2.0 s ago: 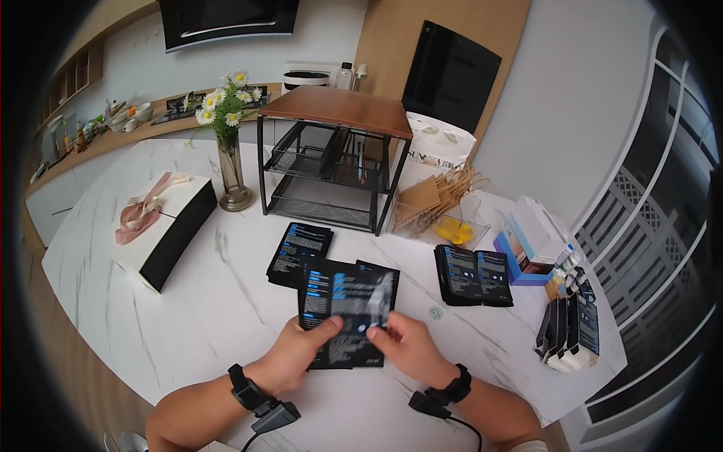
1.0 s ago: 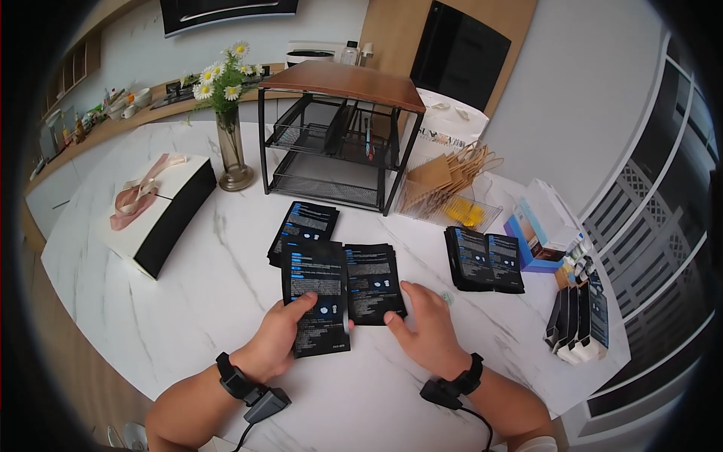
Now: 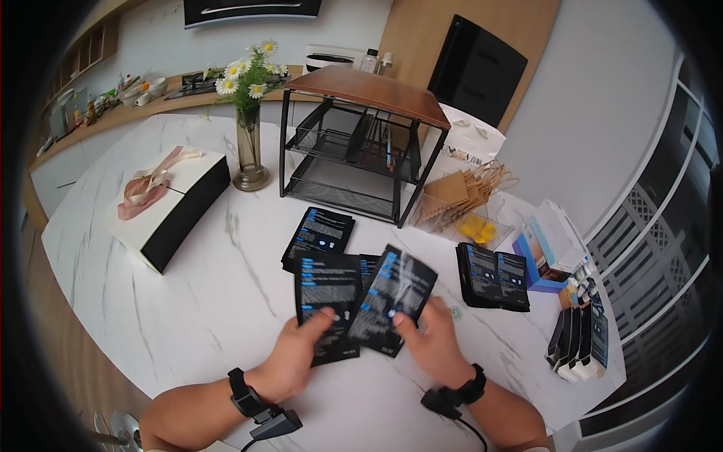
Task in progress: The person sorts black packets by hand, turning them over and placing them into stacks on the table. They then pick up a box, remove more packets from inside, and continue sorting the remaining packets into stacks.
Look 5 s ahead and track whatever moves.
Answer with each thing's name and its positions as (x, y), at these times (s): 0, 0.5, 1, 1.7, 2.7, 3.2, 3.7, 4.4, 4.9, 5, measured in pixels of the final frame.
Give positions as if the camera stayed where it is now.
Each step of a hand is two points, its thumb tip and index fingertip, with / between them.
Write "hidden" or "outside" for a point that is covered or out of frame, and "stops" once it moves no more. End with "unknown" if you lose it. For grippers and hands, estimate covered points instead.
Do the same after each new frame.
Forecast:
stack of black packets: (328, 305) (344, 317) (320, 303) (322, 308) (323, 307) (327, 312) (334, 315) (368, 329) (395, 300) (395, 299)
left hand: (331, 311)/(347, 309) (345, 322)/(354, 321) (323, 309)/(335, 305) (321, 308)/(342, 309) (321, 309)/(336, 308) (327, 315)/(346, 316) (341, 327)/(351, 323) (357, 350)/(365, 351) (369, 349)/(366, 312) (370, 353)/(364, 314)
right hand: (393, 322)/(400, 309) (391, 328)/(408, 318) (404, 314)/(418, 306) (406, 321)/(413, 323) (403, 323)/(418, 329) (412, 315)/(424, 320) (380, 345)/(396, 349) (389, 335)/(407, 337) (437, 300)/(444, 303) (418, 300)/(419, 302)

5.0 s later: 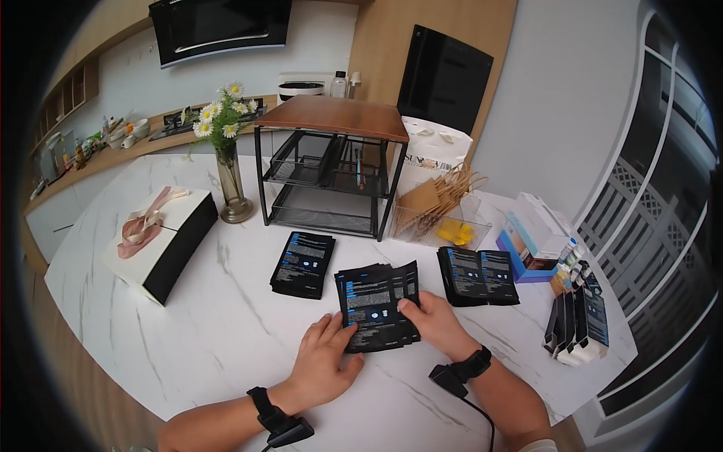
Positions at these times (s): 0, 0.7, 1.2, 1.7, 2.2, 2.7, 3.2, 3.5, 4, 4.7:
stack of black packets: (377, 307) (389, 309) (391, 315) (388, 309) (378, 313) (402, 330) (386, 314) (386, 313) (378, 297) (357, 261)
left hand: (359, 360)/(350, 324) (380, 330)/(369, 298) (375, 333)/(369, 299) (359, 326)/(364, 308) (360, 326)/(353, 305) (397, 359)/(389, 320) (374, 330)/(370, 310) (374, 331)/(368, 311) (364, 328)/(354, 308) (345, 323)/(341, 300)
right hand: (400, 306)/(403, 308) (392, 333)/(388, 306) (395, 328)/(394, 303) (416, 312)/(432, 275) (400, 322)/(402, 302) (431, 311)/(431, 304) (398, 331)/(408, 288) (388, 332)/(390, 307) (381, 325)/(387, 308) (360, 273)/(388, 263)

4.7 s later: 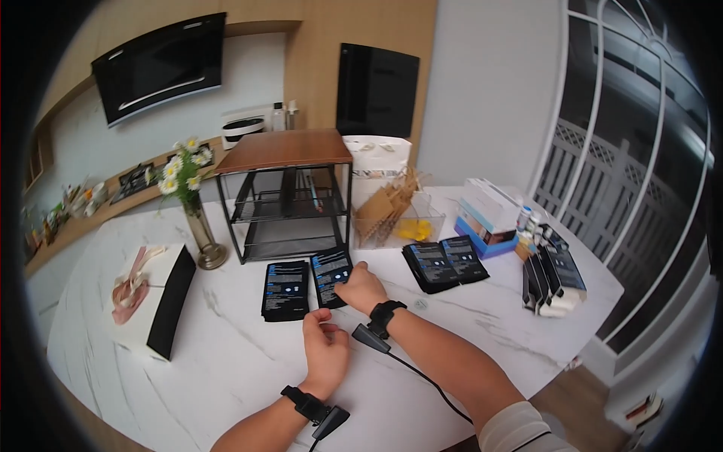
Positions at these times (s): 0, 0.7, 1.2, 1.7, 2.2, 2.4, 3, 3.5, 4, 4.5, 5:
stack of black packets: (429, 266) (426, 262) (424, 257) (394, 336) (379, 316) (368, 316) (374, 328) (370, 326) (375, 326) (377, 333) (379, 332)
left hand: (337, 333)/(328, 314) (341, 336)/(331, 317) (346, 336)/(339, 320) (387, 338)/(389, 346) (368, 334)/(359, 310) (371, 341)/(354, 317) (353, 340)/(360, 324) (352, 341)/(342, 318) (358, 328)/(347, 326) (342, 321)/(348, 326) (347, 322)/(353, 328)
right hand: (338, 286)/(360, 271) (427, 296)/(437, 274) (428, 282)/(431, 281) (410, 376)/(413, 368) (392, 330)/(399, 290) (380, 338)/(377, 306) (393, 328)/(395, 296) (395, 328)/(389, 310) (394, 329)/(389, 311) (409, 306)/(396, 313) (407, 307)/(393, 312)

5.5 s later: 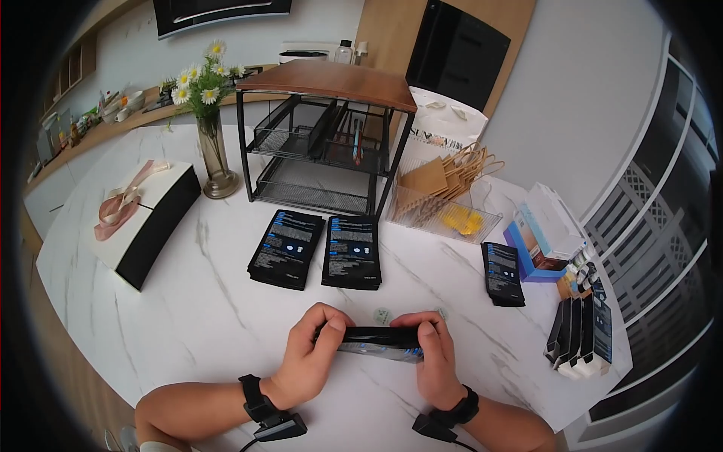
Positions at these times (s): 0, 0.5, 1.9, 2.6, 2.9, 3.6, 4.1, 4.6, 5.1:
stack of black packets: (376, 341) (375, 341) (380, 343) (376, 333) (371, 324) (367, 331) (356, 333) (366, 335) (396, 349)
left hand: (336, 320)/(348, 328) (339, 319)/(344, 328) (337, 319)/(346, 327) (349, 322)/(347, 315) (352, 339)/(346, 310) (360, 355)/(343, 295) (356, 351)/(346, 297) (368, 368)/(356, 307) (391, 410)/(380, 337)
right hand: (423, 324)/(405, 323) (421, 322)/(402, 324) (420, 335)/(407, 313) (395, 335)/(402, 323) (387, 348)/(400, 314) (371, 372)/(397, 322) (368, 382)/(384, 333) (371, 377)/(394, 324) (391, 368)/(409, 312)

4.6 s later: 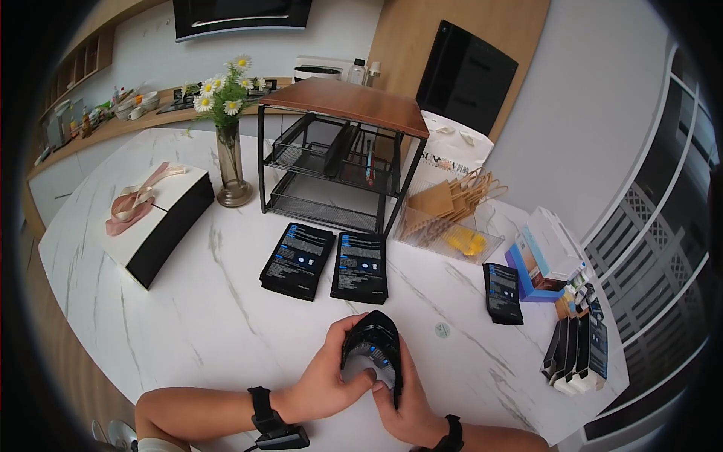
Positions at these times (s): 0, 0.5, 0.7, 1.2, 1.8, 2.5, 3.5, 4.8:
stack of black packets: (373, 345) (401, 359) (396, 361) (359, 352) (378, 355) (386, 350) (388, 355) (388, 368)
left hand: (374, 375)/(365, 318) (394, 416)/(387, 347) (385, 407)/(378, 340) (353, 360)/(349, 305) (374, 391)/(365, 325) (361, 372)/(369, 339) (369, 352)/(360, 345) (356, 349)/(365, 358)
right hand: (376, 384)/(399, 336) (395, 377)/(414, 325) (393, 377)/(407, 329) (378, 400)/(380, 355) (384, 387)/(397, 340) (405, 367)/(415, 335) (421, 339)/(418, 334) (428, 338)/(409, 352)

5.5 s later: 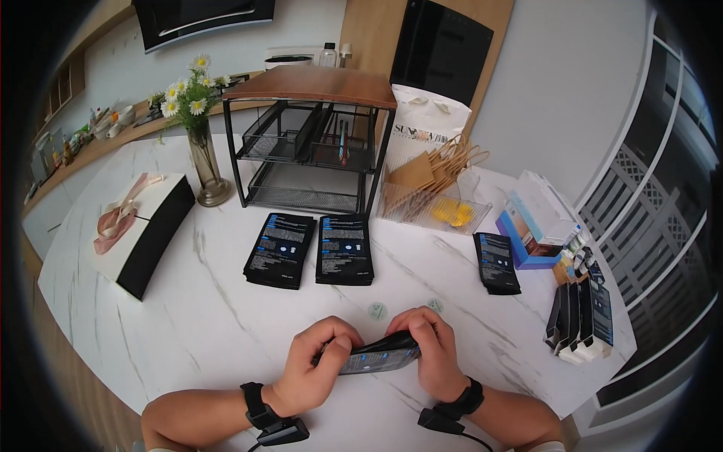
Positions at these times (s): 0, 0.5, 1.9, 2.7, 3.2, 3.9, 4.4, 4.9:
stack of black packets: (377, 354) (375, 352) (405, 382) (365, 362) (372, 361) (354, 355) (357, 357) (364, 354)
single black packet: hidden hidden hidden hidden hidden (377, 354) (421, 313) (426, 320)
left hand: (345, 336)/(355, 345) (344, 334)/(354, 342) (383, 382)/(395, 368) (367, 348)/(398, 352) (365, 366)/(390, 368) (357, 381)/(371, 362) (354, 373)/(367, 360) (362, 370)/(373, 357)

